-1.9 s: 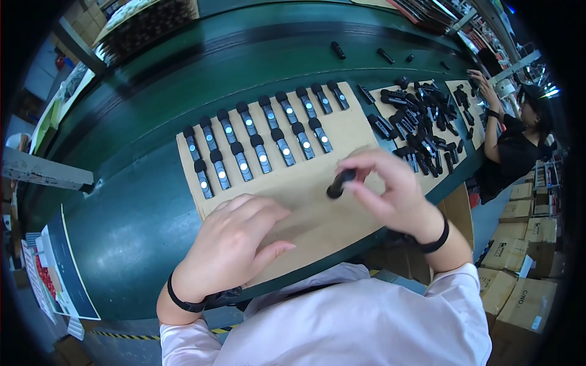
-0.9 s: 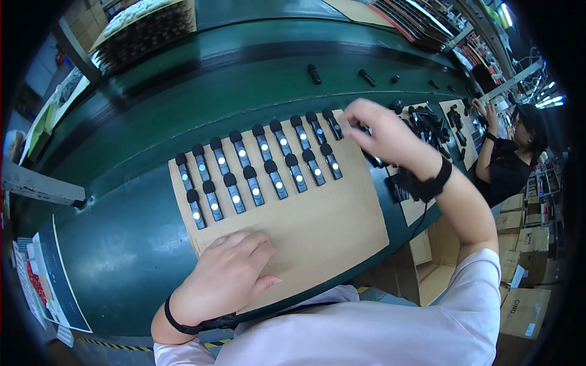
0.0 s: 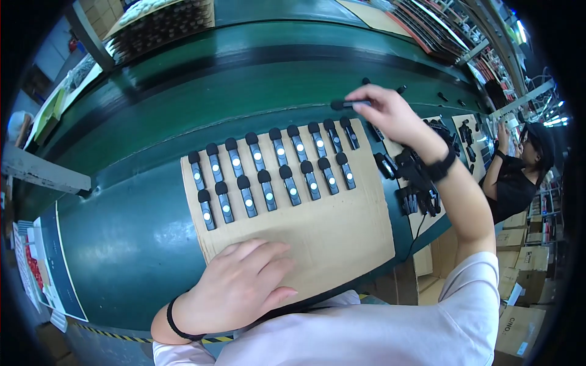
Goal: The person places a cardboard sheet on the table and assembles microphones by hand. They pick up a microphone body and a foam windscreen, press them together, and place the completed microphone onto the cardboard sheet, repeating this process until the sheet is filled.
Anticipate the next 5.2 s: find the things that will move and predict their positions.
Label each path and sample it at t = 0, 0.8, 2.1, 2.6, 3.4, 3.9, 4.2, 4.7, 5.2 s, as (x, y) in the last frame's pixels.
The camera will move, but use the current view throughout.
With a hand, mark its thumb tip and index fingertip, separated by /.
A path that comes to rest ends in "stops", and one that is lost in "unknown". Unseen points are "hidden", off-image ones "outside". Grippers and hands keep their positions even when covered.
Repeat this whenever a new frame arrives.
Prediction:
black clip-on microphone: (351, 103) (310, 305) (295, 291) (347, 239) (364, 166) stops
black clip-on microphone: (367, 81) (367, 81) (367, 81) (367, 81) (367, 81) (367, 81) (367, 81) (267, 98) (262, 93)
black clip-on microphone: (402, 89) (402, 89) (402, 89) (402, 89) (402, 89) (402, 89) (341, 85) (329, 84) (343, 87)
left hand: (286, 292)/(288, 265) (288, 289)/(287, 266) (286, 281)/(288, 264) (289, 280)/(287, 256) (283, 285)/(280, 257) (233, 229)/(228, 201) (243, 96)/(239, 90) (261, 97)/(268, 89) (250, 99)/(251, 90)
right hand: (357, 111)/(353, 104) (324, 291)/(329, 261) (300, 286)/(298, 274) (355, 235)/(356, 218) (375, 189)/(373, 181) (382, 122)/(378, 108) (350, 90)/(343, 79) (333, 91)/(326, 84) (338, 97)/(336, 84)

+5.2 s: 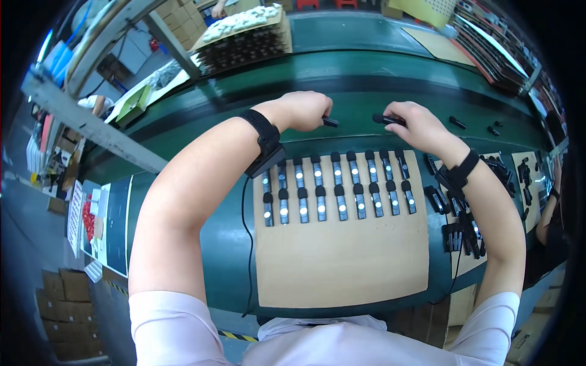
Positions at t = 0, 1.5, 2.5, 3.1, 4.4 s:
black clip-on microphone: (328, 121) hidden (258, 288) (290, 295) (264, 265)
black clip-on microphone: (389, 120) (307, 335) (293, 357) (312, 313) (325, 279)
left hand: (318, 124)/(320, 116) outside (271, 286)/(262, 274) (294, 299)/(290, 288) (262, 274)/(263, 262)
right hand: (393, 129)/(392, 117) (380, 209)/(368, 193) (379, 282)/(384, 263) (313, 297)/(315, 280) (326, 288)/(327, 270)

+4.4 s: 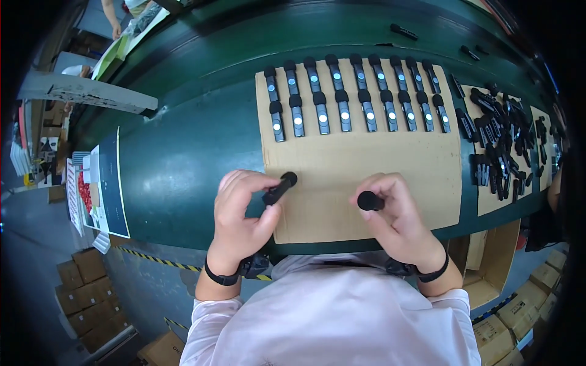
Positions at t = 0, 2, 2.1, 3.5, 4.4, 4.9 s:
black clip-on microphone: (280, 188) (280, 161) stops
black clip-on microphone: (370, 201) (322, 222) (322, 222) (308, 165) (303, 162) (303, 162)
black clip-on microphone: (404, 32) (404, 32) (404, 32) (404, 32) (404, 32) (261, 35)
black clip-on microphone: (470, 53) (470, 53) (470, 53) (470, 53) (470, 53) (363, 30)
left hand: (276, 201)/(277, 184) (318, 229)/(314, 207) (319, 229)/(315, 208) (259, 176)/(256, 164) (225, 60)/(225, 59) (256, 44)/(258, 36)
right hand: (360, 215)/(360, 192) (344, 231)/(343, 209) (344, 231)/(343, 209) (326, 190)/(315, 176) (392, 108)/(387, 87) (374, 43)/(370, 32)

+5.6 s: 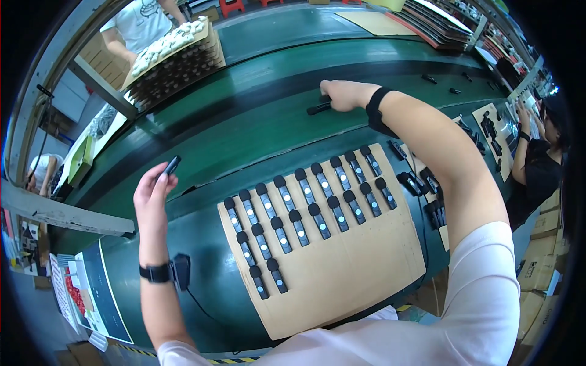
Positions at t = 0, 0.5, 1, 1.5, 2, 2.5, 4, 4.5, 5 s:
black clip-on microphone: (170, 167) (189, 294) (247, 294) (275, 288) (290, 292) (289, 293) (296, 270) stops
black clip-on microphone: (325, 92) (379, 110) (435, 160) hidden hidden hidden hidden hidden hidden
black clip-on microphone: (320, 108) (385, 120) (442, 170) hidden hidden hidden hidden hidden hidden
black clip-on microphone: (429, 79) (429, 79) (429, 79) (429, 79) (429, 79) (429, 79) (429, 79) (429, 79) (363, 84)
left hand: (162, 175)/(165, 166) (158, 282)/(152, 255) (235, 279)/(220, 261) (269, 289)/(259, 276) (288, 303)/(279, 287) (290, 300)/(286, 284) (214, 282)/(205, 268) (216, 264)/(211, 254) (223, 258)/(218, 249)
right hand: (334, 104)/(326, 92) (377, 123)/(381, 112) (432, 170)/(435, 156) (385, 265)/(378, 236) (314, 300)/(308, 280) (314, 297)/(309, 283) (332, 286)/(323, 276) (413, 134)/(411, 121) (366, 86)/(364, 80)

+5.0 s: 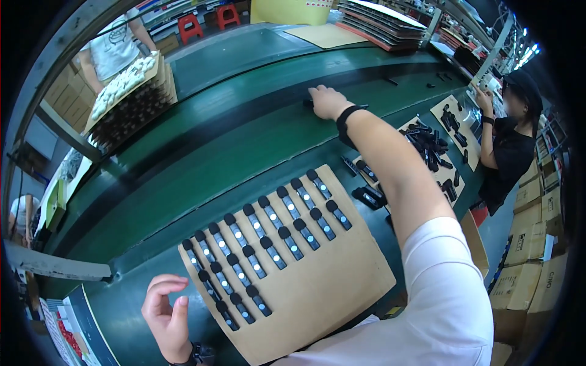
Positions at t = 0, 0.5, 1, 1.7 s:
black clip-on microphone: (310, 102) (313, 116) (327, 318) (264, 336)
left hand: (186, 296)/(180, 288) (188, 305)/(183, 296) (219, 336)/(213, 328) (263, 338)/(252, 322)
right hand: (315, 102)/(313, 96) (310, 125)/(314, 117) (333, 315)/(324, 298) (293, 331)/(283, 309)

